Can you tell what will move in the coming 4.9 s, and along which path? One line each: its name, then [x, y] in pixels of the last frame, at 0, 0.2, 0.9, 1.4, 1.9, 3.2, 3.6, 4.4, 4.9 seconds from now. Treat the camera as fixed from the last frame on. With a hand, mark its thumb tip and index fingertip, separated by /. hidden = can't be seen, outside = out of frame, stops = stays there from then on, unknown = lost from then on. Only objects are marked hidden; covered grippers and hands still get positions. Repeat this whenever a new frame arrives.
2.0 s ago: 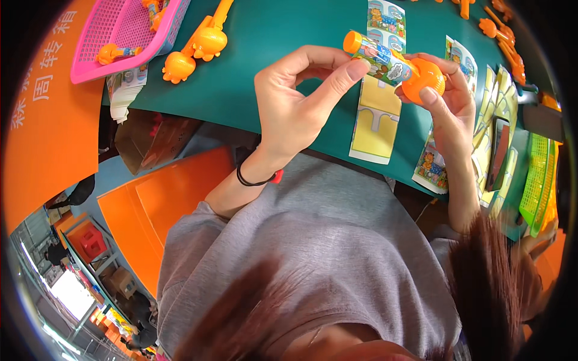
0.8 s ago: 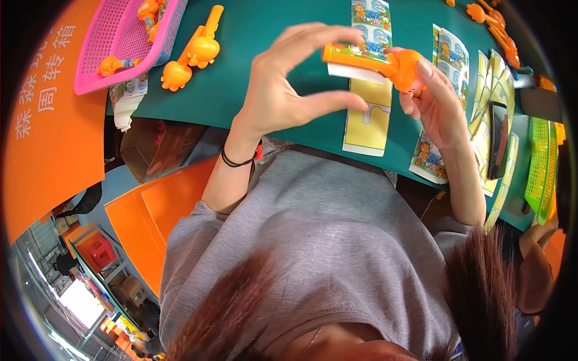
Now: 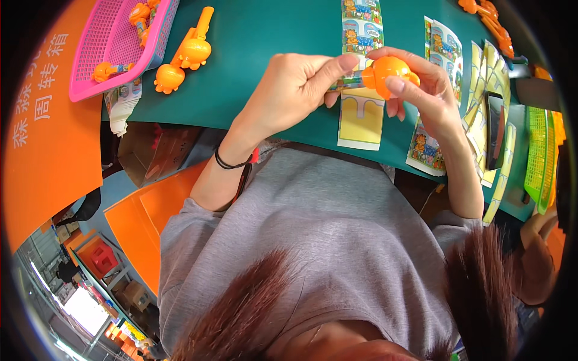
orange toy with cartoon label: [375, 79] [357, 68] [127, 36] stops
orange plastic toy: [197, 45] [197, 45] [197, 45] [197, 45] [197, 45] [197, 45] [252, 34] [389, 46] [396, 57]
yellow-backed sticker strip: [362, 69] [362, 69] [370, 75] [378, 93] [373, 93] [375, 89] [383, 120] stops
cartoon sticker: [362, 38] [362, 38] [374, 54] [377, 60] [369, 61] [405, 23] [188, 46] [326, 18] [402, 98]
cartoon sticker: [361, 9] [361, 9] [383, 3] [364, 32] [354, 32] [363, 26] [364, 36] stops
left hand: [356, 74]/[356, 74] [300, 63]/[298, 68] [361, 94]/[358, 85] [371, 97]/[378, 84] [368, 100]/[374, 88] [369, 95]/[370, 87] [183, 71]/[185, 66] [347, 77]/[311, 34] [381, 93]/[378, 86]
right hand: [390, 75]/[370, 53] [377, 73]/[359, 44] [386, 15]/outside [388, 89]/[381, 75] [382, 86]/[377, 74] [424, 57]/[423, 46] [264, 66]/[233, 35] [422, 33]/[391, 16] [429, 37]/[398, 22]

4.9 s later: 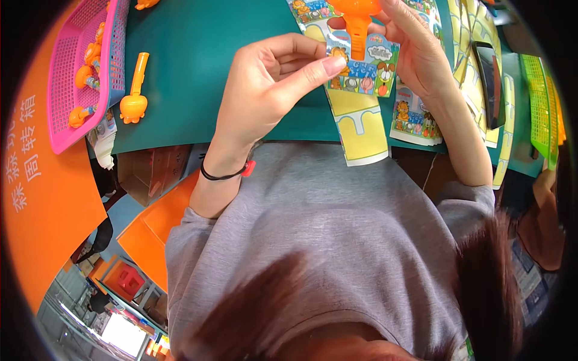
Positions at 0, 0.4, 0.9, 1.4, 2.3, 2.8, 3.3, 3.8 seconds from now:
orange plastic toy: [358, 20] [357, 24] [354, 24] [352, 26] [341, 28] [351, 20] [337, 33] [323, 37]
cartoon sticker: [363, 67] [360, 60] [358, 60] [355, 61] [331, 57] [320, 30] [315, 29] [287, 30]
left hand: [339, 66]/[337, 59] [334, 58]/[331, 52] [336, 60]/[332, 52] [335, 60]/[330, 53] [354, 72]/outside [310, 59]/[274, 25] [297, 47]/[276, 44] [291, 37]/[271, 15]
right hand: outside outside outside outside [390, 29]/[368, 5] [375, 23]/outside [384, 20]/[345, 17] [356, 28]/[327, 20]

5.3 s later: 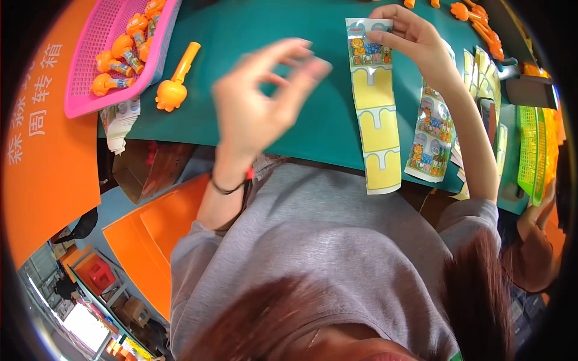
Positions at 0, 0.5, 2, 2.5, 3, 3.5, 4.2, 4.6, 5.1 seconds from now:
orange plastic toy: [176, 84] [176, 84] [176, 84] [176, 84] [176, 84] [176, 84] [213, 36] [397, 38] [414, 69]
yellow-backed sticker strip: [376, 107] [379, 116] [368, 122] [345, 103] [375, 93] stops
cartoon sticker: [369, 45] [362, 62] [385, 65] [435, 50] [383, 65] [156, 25] [197, 67] [344, 62] [413, 100]
left hand: [305, 62]/[296, 42] [366, 92]/[369, 78] [355, 95]/[359, 84] [333, 73]/[329, 59] [369, 79]/[373, 89] [228, 67]/[181, 43] [195, 99]/[187, 89] [314, 78]/[290, 42] [397, 100]/[392, 96]
right hand: [374, 40]/[372, 26] [385, 89]/[380, 73] [401, 62]/[392, 57] [451, 48]/[443, 40] [384, 104]/[386, 93] [378, 75]/[362, 37] [215, 62]/[210, 33] [425, 25]/[385, 16] [443, 39]/[405, 22]

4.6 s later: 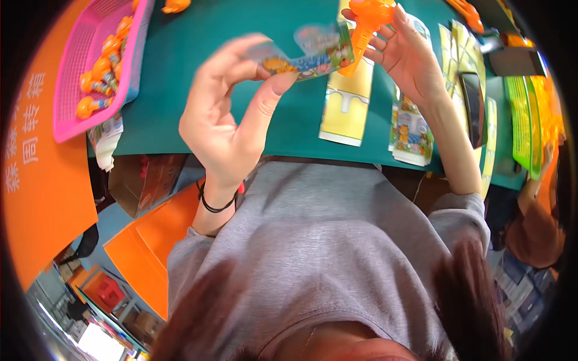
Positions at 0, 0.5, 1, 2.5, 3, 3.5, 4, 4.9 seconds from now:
orange plastic toy: [367, 23] [391, 54] [385, 58] [369, 58] [357, 59] [356, 48] [350, 60] [353, 54]
cartoon sticker: [307, 56] [385, 84] [378, 74] [364, 77] [335, 80] [333, 47] [325, 48] [326, 54]
left hand: [281, 77]/[251, 45] [372, 87]/[367, 83] [364, 76]/[358, 69] [367, 79]/[343, 46] [359, 75]/[317, 24] [326, 70]/[312, 61] [325, 61]/[295, 55] [316, 76]/[302, 29]
right hand: [396, 7]/[355, 3] [414, 18]/[375, 7] [407, 21]/[374, 15] [397, 25]/[373, 22] [379, 55]/[364, 13] [391, 52]/[366, 26] [395, 49]/[352, 50] [395, 43]/[359, 47]

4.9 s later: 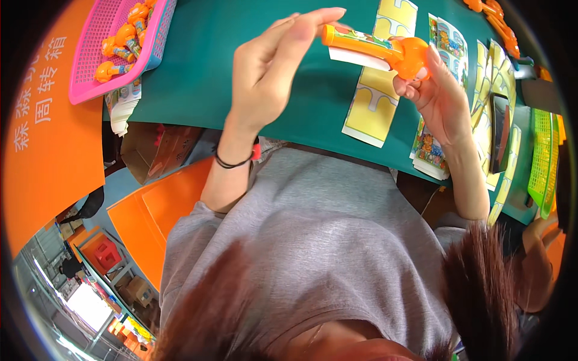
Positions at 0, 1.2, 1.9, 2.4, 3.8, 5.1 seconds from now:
orange plastic toy: [388, 51] [106, 19] hidden hidden hidden hidden
yellow-backed sticker strip: [381, 74] [381, 74] [447, 76] [500, 95] hidden hidden
yellow-backed sticker strip: [443, 95] [443, 95] [443, 95] [443, 95] [387, 70] [340, 60]
cartoon sticker: hidden [433, 148] [433, 148] [433, 148] [394, 126] hidden
black smartphone: [499, 133] [499, 133] [505, 121] [495, 136] [495, 147] [495, 147]
left hand: [348, 68]/[339, 17] outside [474, 41]/[469, 33] [501, 67]/[497, 33] outside [342, 123]/[350, 113]
right hand: [432, 49]/[395, 46] [453, 83]/[453, 54] [496, 128]/[515, 124] [483, 136]/[501, 125] [405, 142]/[407, 128] [362, 119]/[357, 107]

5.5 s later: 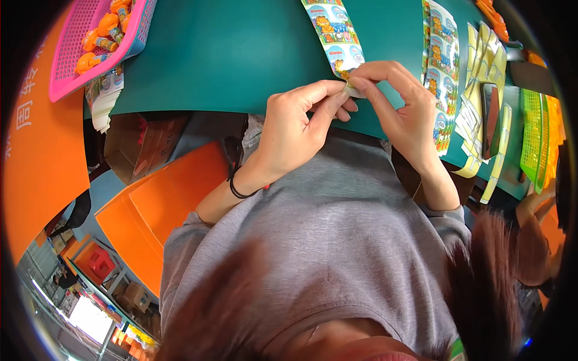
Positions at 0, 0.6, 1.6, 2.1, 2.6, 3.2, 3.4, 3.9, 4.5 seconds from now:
orange plastic toy: hidden hidden hidden outside [397, 26] [402, 26] [409, 29] [405, 40] [406, 43]
yellow-backed sticker strip: [336, 34] [332, 41] [321, 34] stops
cartoon sticker: [346, 65] [425, 40] [346, 43] [349, 15] outside [343, 1] [340, 20] [399, 69] [397, 64]
left hand: [344, 95]/[352, 91] [351, 113]/[355, 99] [347, 74]/[335, 28] [352, 64]/[328, 13] [379, 52]/[335, 6] [375, 49]/[334, 9] [318, 25]/[320, 15] [395, 63]/[388, 59] [384, 57]/[376, 48]
right hand: [366, 80]/[361, 72] [442, 45]/[441, 38] unknown

